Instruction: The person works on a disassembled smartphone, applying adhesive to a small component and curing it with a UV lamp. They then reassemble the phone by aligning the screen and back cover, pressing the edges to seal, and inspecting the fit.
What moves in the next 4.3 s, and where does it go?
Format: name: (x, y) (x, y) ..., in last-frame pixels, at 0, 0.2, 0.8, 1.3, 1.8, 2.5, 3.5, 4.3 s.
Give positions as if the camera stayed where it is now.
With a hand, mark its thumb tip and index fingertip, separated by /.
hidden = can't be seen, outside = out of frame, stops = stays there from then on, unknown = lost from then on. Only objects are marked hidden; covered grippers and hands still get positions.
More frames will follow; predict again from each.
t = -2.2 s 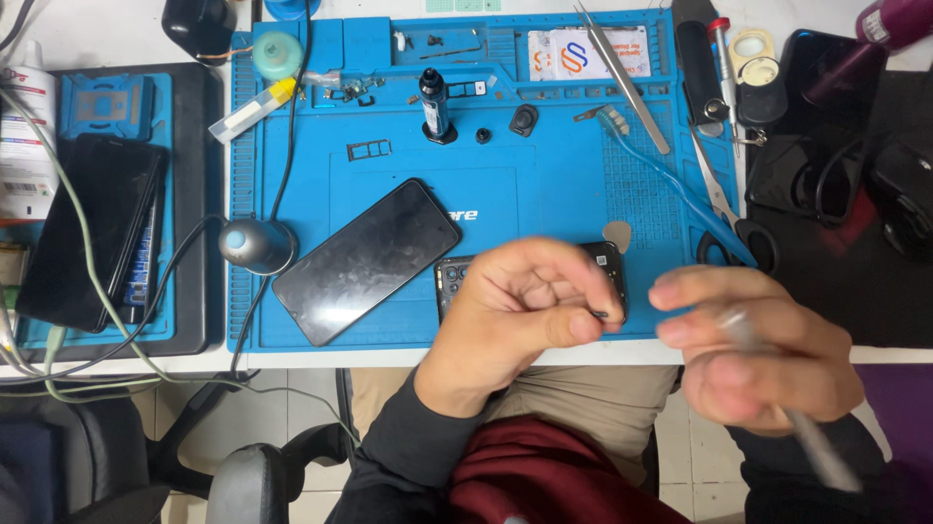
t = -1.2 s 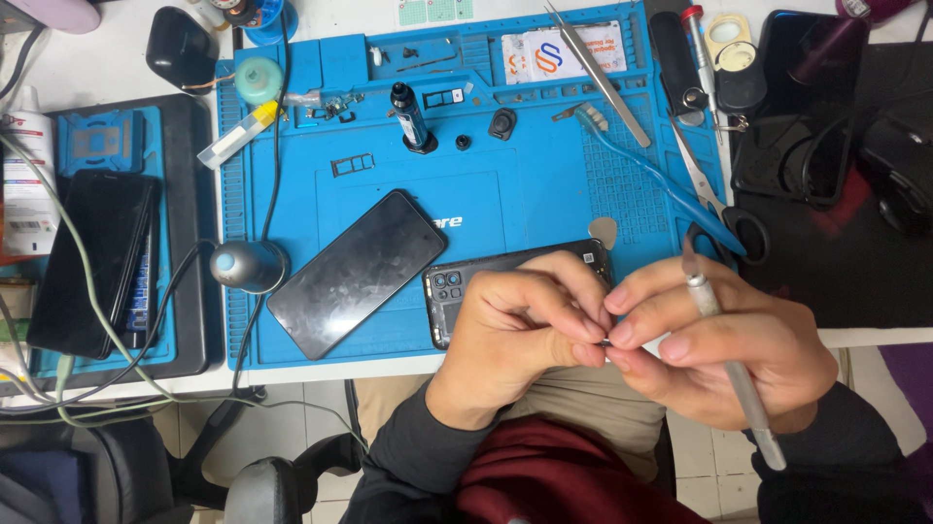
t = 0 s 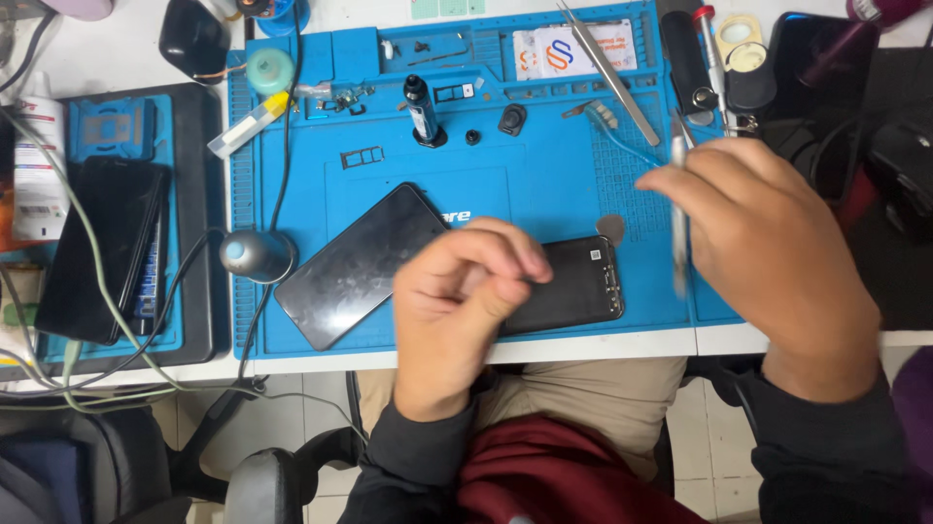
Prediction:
silver craft knife: (679, 211) (671, 227) (624, 221) stops
black smartphone screen assembly: (360, 265) (360, 265) (360, 265) (360, 265) (360, 265) (360, 265) (386, 246) (399, 280)
tiny dark phone component: (526, 279) (485, 260) (540, 295) (518, 278) (501, 257) (496, 265) hidden hidden
left hand: (526, 286)/(514, 280) (484, 269)/(472, 254) (525, 297)/(495, 257) (501, 285)/(474, 262) (488, 266)/(455, 244) (459, 315)/(453, 269) (385, 300)/(349, 208) (390, 346)/(367, 227)
right hand: (675, 216)/(649, 190) (662, 210)/(635, 188) (555, 301)/(550, 282) (532, 292)/(536, 276) (513, 271)/(515, 256) (505, 274)/(515, 265) (497, 258)/(494, 242) (495, 261)/(496, 237)

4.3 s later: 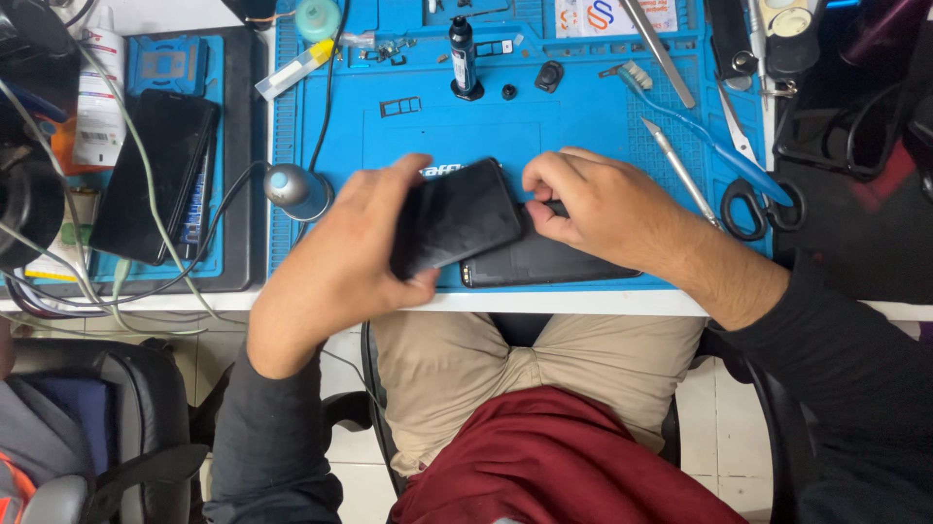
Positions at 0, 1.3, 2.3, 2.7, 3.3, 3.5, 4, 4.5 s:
black smartphone screen assembly: (440, 220) (520, 244) (551, 239) (551, 237) (556, 242) (549, 230) (554, 237) (542, 233)
left hand: (430, 277)/(420, 156) (501, 301)/(516, 186) (492, 298)/(489, 195) (491, 299)/(488, 199) (500, 266)/(498, 206) (505, 242)/(513, 216) (513, 242)/(519, 226) (515, 242)/(521, 221)
right hand: (534, 210)/(538, 185) (630, 213)/(623, 104) (594, 300)/(586, 202) (592, 299)/(582, 203) (594, 229)/(583, 200) (610, 226)/(600, 213) (583, 246)/(576, 225) (588, 243)/(576, 233)

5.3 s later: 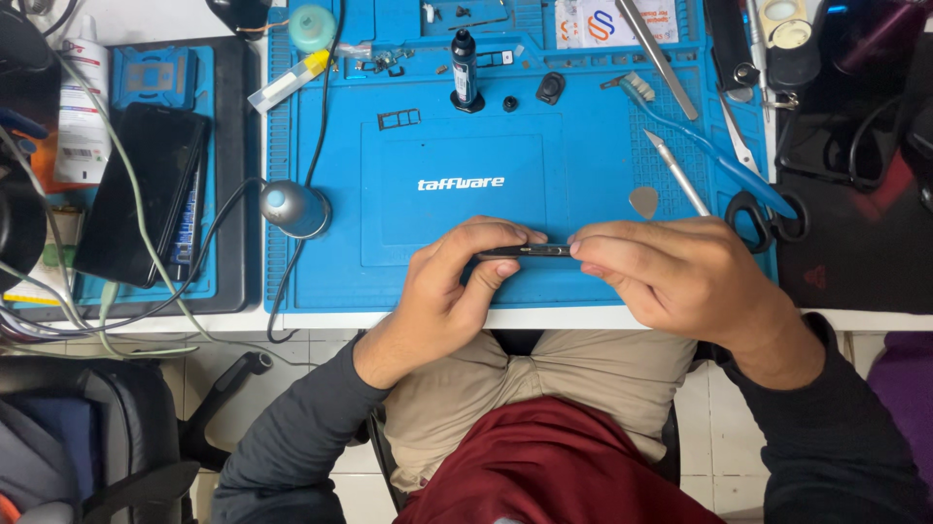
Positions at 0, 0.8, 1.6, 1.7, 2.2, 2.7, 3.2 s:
black smartphone screen assembly: (551, 253) (554, 252) (551, 254) (552, 254) (551, 256) (561, 256) (528, 264)
left hand: (515, 259)/(521, 237) (510, 259)/(514, 233) (514, 259)/(518, 234) (516, 261)/(519, 236) (514, 261)/(517, 240) (497, 247)/(498, 220) (462, 254)/(456, 222)
right hand: (586, 260)/(582, 245) (586, 268)/(588, 242) (595, 265)/(588, 249) (595, 265)/(590, 248) (598, 264)/(589, 256) (610, 278)/(606, 230) (646, 252)/(628, 231)

